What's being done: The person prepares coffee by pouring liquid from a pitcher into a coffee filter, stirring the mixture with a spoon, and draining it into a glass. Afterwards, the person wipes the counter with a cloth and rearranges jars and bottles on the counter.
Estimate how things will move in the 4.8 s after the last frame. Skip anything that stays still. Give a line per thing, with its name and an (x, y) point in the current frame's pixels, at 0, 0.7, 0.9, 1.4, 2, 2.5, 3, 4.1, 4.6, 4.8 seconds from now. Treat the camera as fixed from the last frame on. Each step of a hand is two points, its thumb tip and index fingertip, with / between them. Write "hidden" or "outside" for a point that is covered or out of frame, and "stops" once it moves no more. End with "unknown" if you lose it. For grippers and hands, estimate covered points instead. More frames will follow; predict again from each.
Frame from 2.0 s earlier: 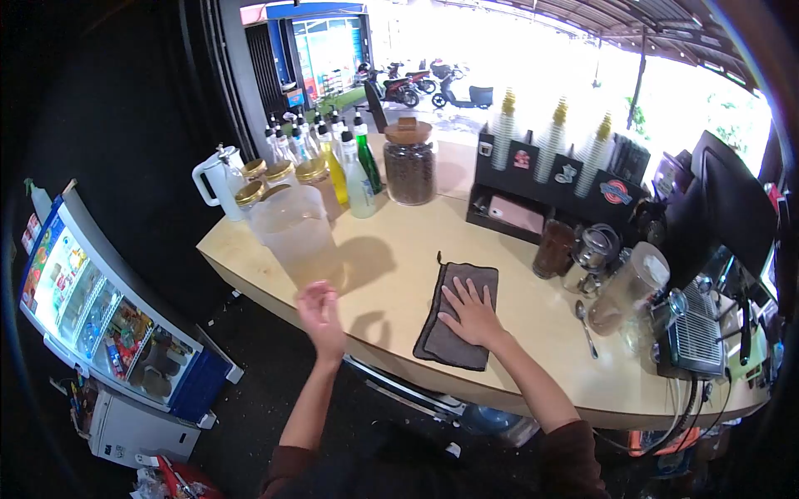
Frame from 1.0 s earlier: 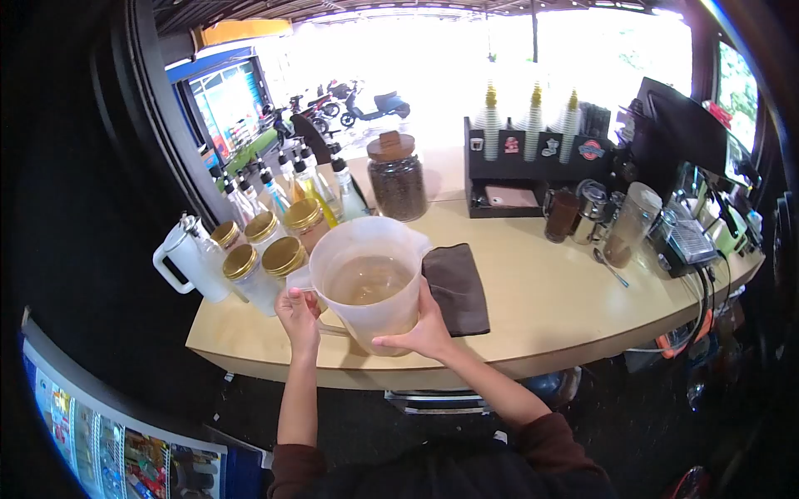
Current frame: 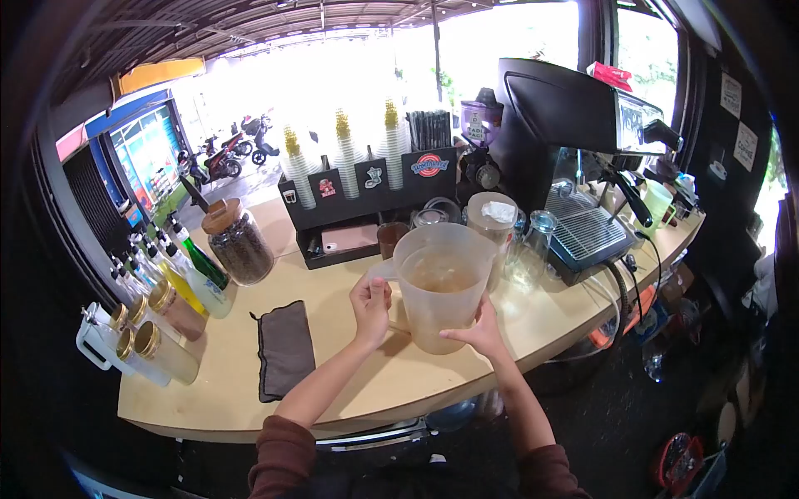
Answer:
dark grey cloth: (285, 351) (285, 351) (282, 336) (289, 325) (305, 322) (310, 318) (285, 272) (294, 303) (314, 315) (324, 320)
coffee bean jar with wooden lid: (238, 243) (238, 243) (238, 243) (238, 243) (242, 244) (236, 289) (206, 314) (207, 312) (244, 271) (253, 248)
left hand: (374, 275)/(384, 290) (257, 340)/(240, 318) (212, 355)/(198, 335) (228, 248)/(196, 234) (235, 226)/(205, 220) (223, 281)/(190, 263) (195, 311)/(162, 293) (195, 305)/(162, 293) (232, 260)/(201, 248) (245, 235)/(216, 225)
right hand: (439, 336)/(465, 278) (285, 375)/(283, 337) (255, 331)/(273, 301) (265, 326)/(270, 296) (280, 323)/(286, 293) (289, 311)/(291, 291) (268, 257)/(284, 241) (272, 300)/(280, 275) unknown

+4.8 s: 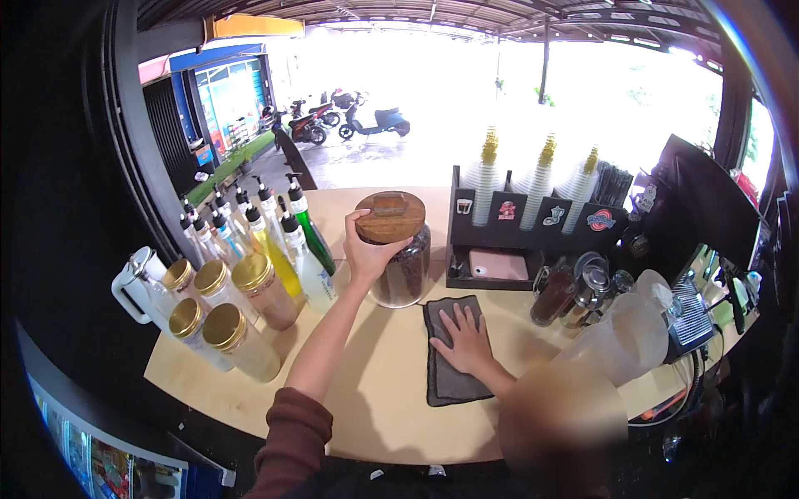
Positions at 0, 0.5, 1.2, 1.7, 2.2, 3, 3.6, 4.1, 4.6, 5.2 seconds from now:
dark grey cloth: (458, 351) (423, 343) (377, 331) (362, 291) (369, 314) (429, 332) (428, 330) (421, 343) (334, 359) (395, 354)
coffee bean jar with wooden lid: (395, 248) (415, 233) stops
white syrup pump bottle: (308, 268) (308, 268) (308, 268) (307, 264) (301, 282) (352, 238) (368, 229) stops
left hand: (407, 238)/(367, 213) (429, 216)/(392, 194) (322, 286)/(291, 264) (328, 282)/(297, 261) (323, 298)/(296, 283) (367, 243)/(345, 226) (380, 241)/(362, 220) (358, 324)/(350, 298) (284, 411)/(270, 398) (202, 386)/(190, 376)

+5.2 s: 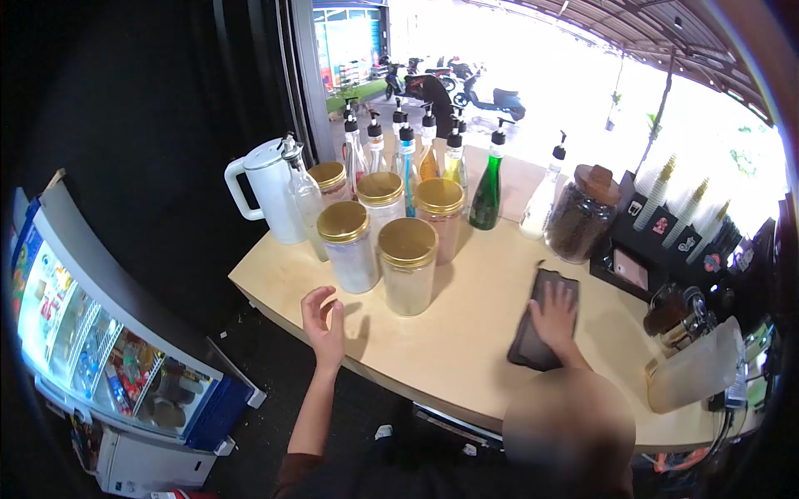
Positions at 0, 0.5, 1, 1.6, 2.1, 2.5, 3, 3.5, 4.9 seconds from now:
dark grey cloth: (544, 319) (470, 321) stops
gold-lidded jar of bluish powder: (350, 247) (348, 244) (383, 252) (604, 285) (621, 272) stops
gold-lidded jar of cream powder: (408, 266) (411, 265) (533, 299) (647, 302) (655, 293) (659, 280) stops
gold-lidded jar of brown powder: (439, 218) (439, 218) (439, 218) (439, 218) (439, 218) (439, 218) (440, 220) (448, 248) (654, 326)
gold-lidded jar of white powder: (383, 205) (383, 205) (383, 205) (383, 205) (383, 205) (383, 205) (383, 205) (383, 212) (623, 308)
left hand: (340, 303)/(325, 289) (366, 264)/(330, 228) (402, 286)/(368, 233) (612, 310)/(604, 260) (634, 294)/(622, 246) (609, 317)/(602, 262) (382, 264)/(360, 235) (399, 229)/(360, 201) (622, 337)/(617, 290)
right hand: (531, 304)/(549, 284) (385, 291)/(430, 252) (501, 325)/(547, 289) (631, 307)/(677, 296) (653, 300)/(663, 271) (635, 289)/(646, 270) (427, 240)/(471, 201) (425, 264)/(470, 225) (662, 332)/(668, 314)

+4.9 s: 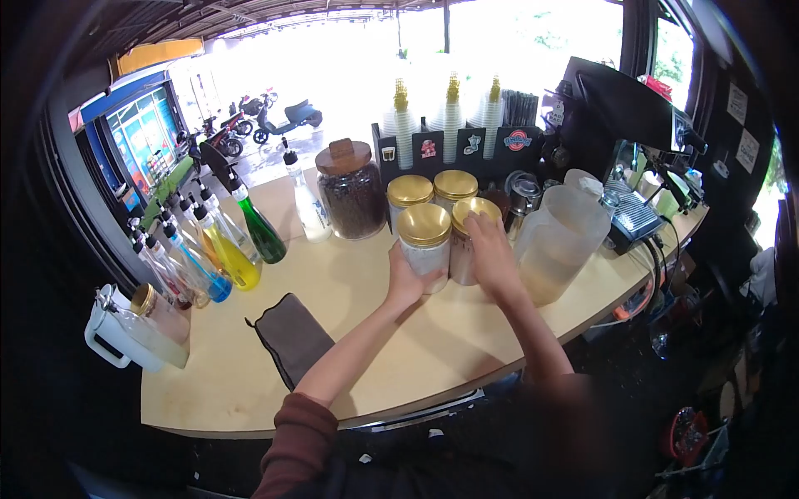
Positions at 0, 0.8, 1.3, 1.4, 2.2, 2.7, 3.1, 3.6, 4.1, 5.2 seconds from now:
gold-lidded jar of pinkish powder: (160, 312) (160, 312) (160, 312) (157, 308) (195, 301) (411, 291) (486, 287) (485, 279) stops
clear glass bottle with metal pourer: (150, 337) (150, 337) (145, 330) (147, 328) (146, 351) (306, 281) (373, 238) (379, 225) stops
left hand: (444, 272)/(409, 236) (274, 349)/(251, 318) (164, 345)/(139, 343) (164, 339)/(141, 338) (175, 366)/(152, 348) (329, 312)/(308, 281) (392, 266)/(373, 245) (397, 250)/(375, 230) (325, 335)/(304, 300) (158, 264)/(147, 256)
right hand: (475, 243)/(469, 224) (281, 316)/(285, 309) (166, 325)/(168, 293) (165, 325)/(165, 293) (194, 332)/(204, 280) (392, 325)/(428, 275) (466, 314)/(503, 279) (473, 312)/(513, 284) (379, 349)/(375, 329) (228, 367)/(222, 337)

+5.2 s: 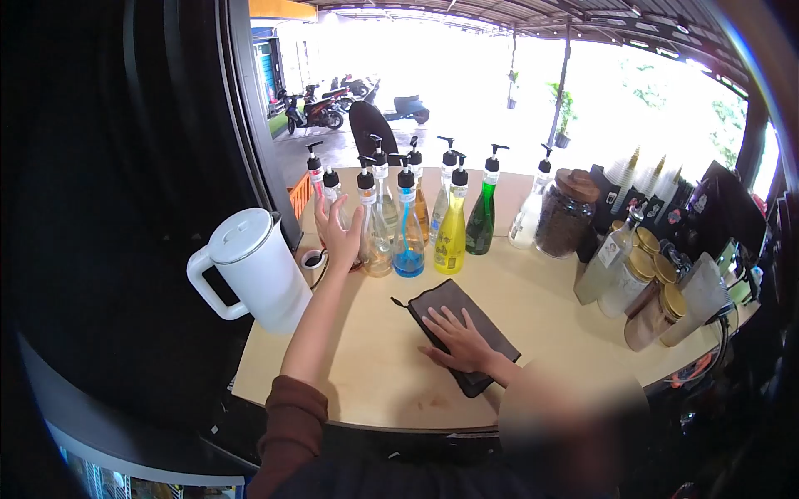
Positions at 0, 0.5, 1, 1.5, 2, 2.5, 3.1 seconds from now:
pump bottle with brown syrup: (342, 227) (332, 239) (312, 277) (462, 269) (591, 287) (605, 287) (604, 287)
pump bottle with pale amber syrup: (373, 232) (373, 232) (367, 239) (528, 278) (628, 309) stops
left hand: (359, 210)/(343, 195) (326, 229)/(334, 202) (310, 271)/(320, 244) (464, 255)/(482, 230) (598, 273)/(616, 257) (610, 281)/(631, 266) (436, 261)/(428, 238)
right hand: (429, 354)/(427, 318) (391, 249)/(397, 220) (351, 221)/(363, 204) (535, 257)/(541, 244) (640, 289)/(644, 282) (640, 288)/(651, 273) (483, 328)/(481, 300)

